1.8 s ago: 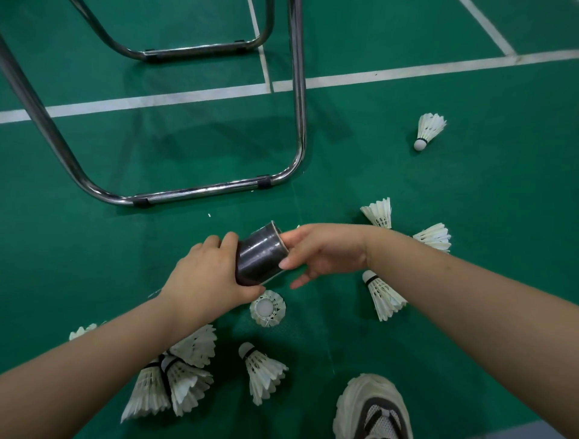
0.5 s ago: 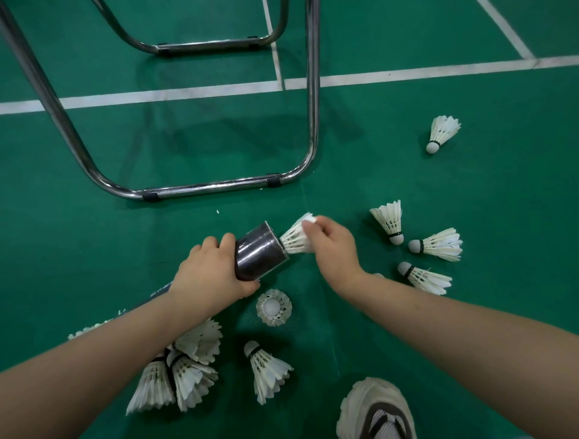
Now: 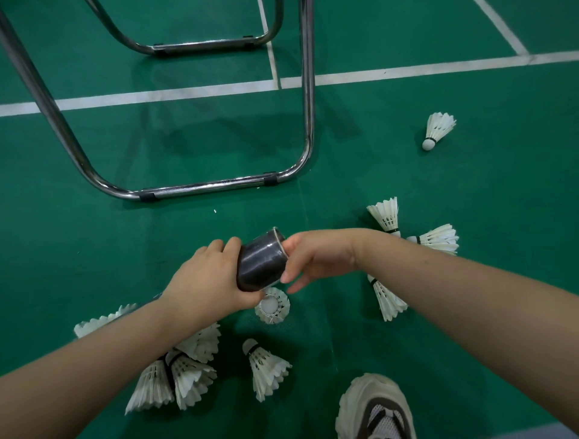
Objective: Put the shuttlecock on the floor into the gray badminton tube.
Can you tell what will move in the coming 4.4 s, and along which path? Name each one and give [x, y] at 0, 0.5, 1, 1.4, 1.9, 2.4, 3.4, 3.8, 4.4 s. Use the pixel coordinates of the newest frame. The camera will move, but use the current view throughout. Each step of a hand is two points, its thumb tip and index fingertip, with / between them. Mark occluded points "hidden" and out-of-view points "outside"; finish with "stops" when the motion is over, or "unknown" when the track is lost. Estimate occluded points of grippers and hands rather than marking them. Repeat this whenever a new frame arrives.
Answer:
dark gray and green shuttlecock tube: [199, 291] [176, 286] [222, 251] [236, 253] [245, 271] [248, 263] [267, 264] [249, 265] [207, 263]
white feather shuttlecock: [386, 216] [386, 216] [386, 216] [389, 209] [392, 198] hidden hidden hidden hidden
white feather shuttlecock: [437, 240] [437, 240] [437, 240] [437, 240] [437, 240] [437, 234] [436, 223] hidden hidden
left hand: [270, 289]/[250, 249] [266, 269]/[249, 231] [321, 252]/[299, 209] [332, 252]/[310, 210] [347, 267]/[321, 222] [344, 272]/[323, 222] [357, 266]/[338, 224] [333, 263]/[310, 220] [291, 251]/[260, 208]
right hand: [282, 284]/[255, 274] [259, 219]/[255, 241] [371, 215]/[374, 195] [399, 181]/[399, 204] [416, 173]/[404, 189] [361, 266]/[328, 249] [455, 218]/[445, 230] [351, 197]/[341, 226] [265, 229]/[259, 221]

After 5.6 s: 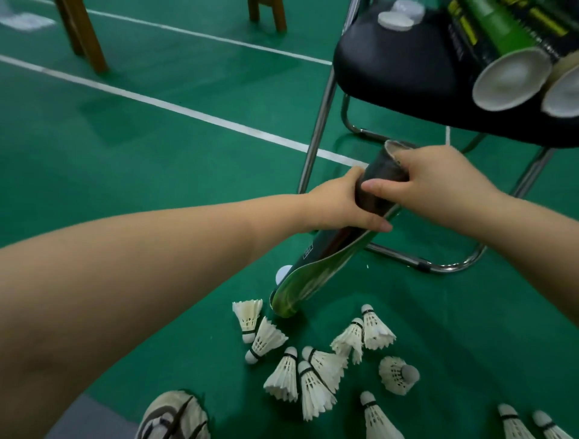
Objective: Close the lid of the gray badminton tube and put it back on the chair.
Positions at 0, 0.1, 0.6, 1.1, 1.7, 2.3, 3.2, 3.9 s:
dark gray and green shuttlecock tube: [337, 240] [331, 238] [346, 201] [355, 193] [367, 178] [363, 185] [355, 183] [357, 188]
white tube lid: [394, 21] [394, 21] [394, 21] [394, 21] [394, 21] [394, 21] [398, 19] [414, 20]
left hand: [390, 227]/[371, 187] [379, 225]/[363, 189] [382, 191]/[381, 148] [376, 179]/[372, 141] [388, 188]/[379, 139] [391, 179]/[381, 142] [383, 172]/[373, 140] [385, 172]/[372, 139]
right hand: [357, 179]/[380, 169] [348, 179]/[376, 171] [355, 131]/[381, 132] [349, 137]/[359, 140] outside [375, 32]/[395, 12] [375, 30]/[391, 17] [405, 5]/[400, 1]

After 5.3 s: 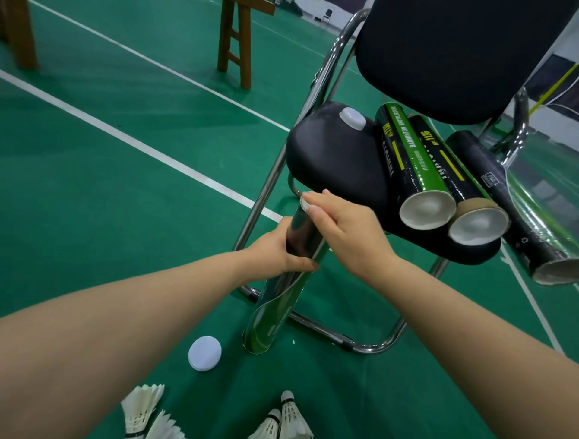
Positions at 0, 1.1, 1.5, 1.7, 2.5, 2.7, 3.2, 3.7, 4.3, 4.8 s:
dark gray and green shuttlecock tube: [286, 281] [290, 281] [319, 289] [346, 295] [369, 304] [368, 304] [369, 305] [371, 301] hidden hidden
white tube lid: [312, 201] [330, 212] [369, 243] [407, 266] [440, 286] [437, 286] [436, 292] [456, 291] hidden hidden
white round tube cap: [204, 353] [204, 353] [204, 353] [204, 353] [196, 361] [198, 362] [203, 356] [223, 330] hidden hidden
left hand: [319, 264]/[308, 223] [324, 270]/[312, 231] [249, 328]/[242, 290] [185, 344]/[182, 324] [206, 363]/[187, 345] [207, 364]/[188, 340] [206, 356]/[194, 341] [222, 328]/[229, 318] unknown
right hand: [309, 206]/[300, 189] [320, 231]/[317, 228] [338, 254]/[361, 252] [375, 274]/[407, 248] [394, 292]/[408, 287] [391, 292]/[405, 288] [394, 295]/[407, 284] [409, 298]/[413, 279] unknown

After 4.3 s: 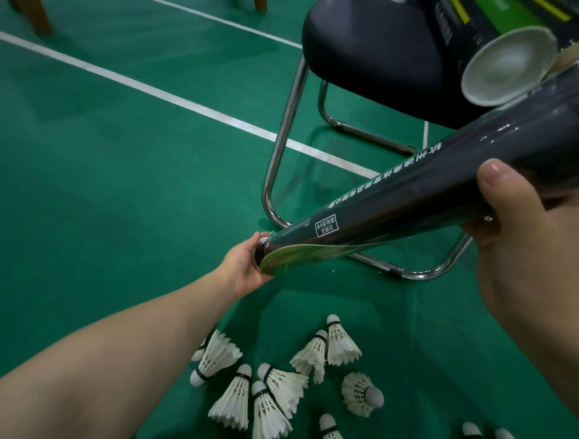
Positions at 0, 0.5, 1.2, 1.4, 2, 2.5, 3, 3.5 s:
dark gray and green shuttlecock tube: hidden hidden [420, 189] [398, 194] [395, 193] [360, 224] [376, 214] [375, 204]
white tube lid: hidden hidden outside [569, 106] outside outside outside outside

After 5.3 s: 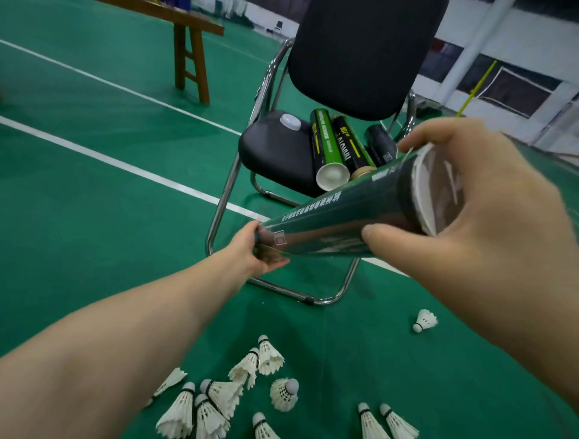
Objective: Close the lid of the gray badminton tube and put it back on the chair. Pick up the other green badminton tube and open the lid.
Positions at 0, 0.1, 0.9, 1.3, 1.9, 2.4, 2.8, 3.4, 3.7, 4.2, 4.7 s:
dark gray and green shuttlecock tube: hidden hidden [472, 141] [402, 106] [360, 139] [385, 150] [376, 155] stops
green and black shuttlecock tube: [385, 149] [385, 149] [385, 149] [385, 149] [385, 149] [385, 149] [385, 149] [385, 149] [439, 158] [443, 92] [247, 227]
white tube lid: hidden hidden hidden [454, 158] [362, 184] [398, 179] [381, 190] [389, 190] stops

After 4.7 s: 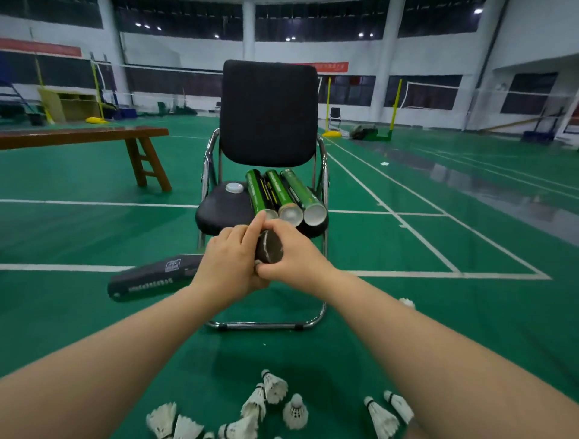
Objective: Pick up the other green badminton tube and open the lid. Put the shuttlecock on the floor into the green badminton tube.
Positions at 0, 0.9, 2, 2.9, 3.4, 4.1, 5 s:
green and black shuttlecock tube: [190, 270] [357, 301] [350, 305] [335, 306] [315, 299] [303, 304] [318, 335]
white feather shuttlecock: [407, 304] [407, 304] [404, 309] [367, 299] [338, 293] [334, 302] [351, 333]
left hand: [265, 281]/[261, 214] [377, 310]/[364, 290] [370, 318]/[361, 300] [356, 320]/[347, 303] [341, 311]/[332, 292] [334, 315]/[325, 292] [349, 348]/[339, 321]
right hand: [254, 266]/[254, 226] [391, 302]/[392, 305] [401, 314]/[411, 307] [374, 302]/[376, 297] [343, 296]/[339, 294] [341, 306]/[337, 296] [394, 390]/[422, 401]

